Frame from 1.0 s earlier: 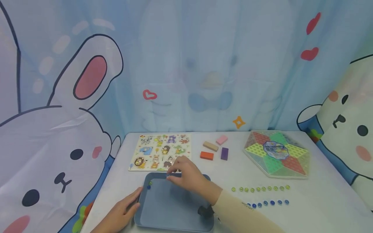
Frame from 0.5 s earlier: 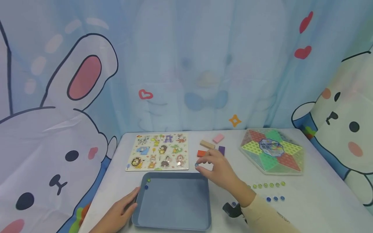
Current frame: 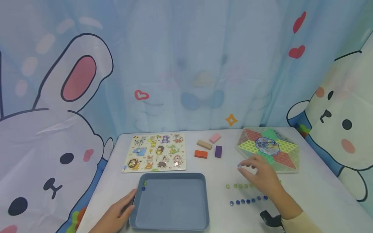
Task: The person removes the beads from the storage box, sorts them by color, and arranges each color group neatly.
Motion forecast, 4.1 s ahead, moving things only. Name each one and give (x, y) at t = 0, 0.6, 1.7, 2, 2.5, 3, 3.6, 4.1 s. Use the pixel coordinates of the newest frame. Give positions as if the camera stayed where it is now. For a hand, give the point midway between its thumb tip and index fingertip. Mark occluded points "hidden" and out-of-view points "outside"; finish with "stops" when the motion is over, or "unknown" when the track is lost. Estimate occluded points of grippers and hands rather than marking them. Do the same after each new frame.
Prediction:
light blue glass bead: (240, 166) (283, 185) (284, 194) stops
right hand: (245, 168) (288, 186) (279, 181) (244, 175) (191, 176) (161, 186) (149, 191) (148, 192)

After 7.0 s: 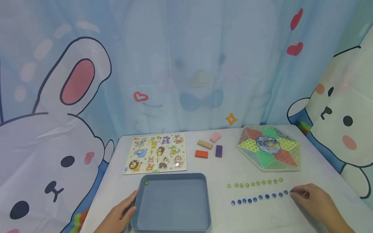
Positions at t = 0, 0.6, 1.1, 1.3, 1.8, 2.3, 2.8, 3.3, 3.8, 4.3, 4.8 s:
yellow-green glass bead: (146, 183) (146, 183) (146, 183) (146, 183) (146, 183) (145, 184) (145, 193) (155, 186) (166, 179) (206, 161) (239, 160)
right hand: (297, 194) (296, 184) (219, 178) (193, 180) (160, 188) (150, 189) (149, 196) (152, 195) (172, 179) (212, 163) (245, 161)

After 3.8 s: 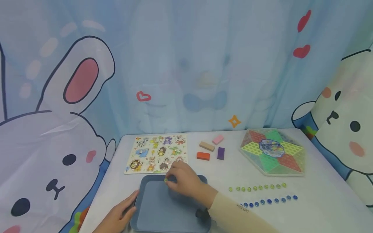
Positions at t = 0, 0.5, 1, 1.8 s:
yellow-green glass bead: (166, 180) (207, 163) (241, 164) (290, 179)
right hand: (172, 181) (213, 165) (247, 165) (296, 181)

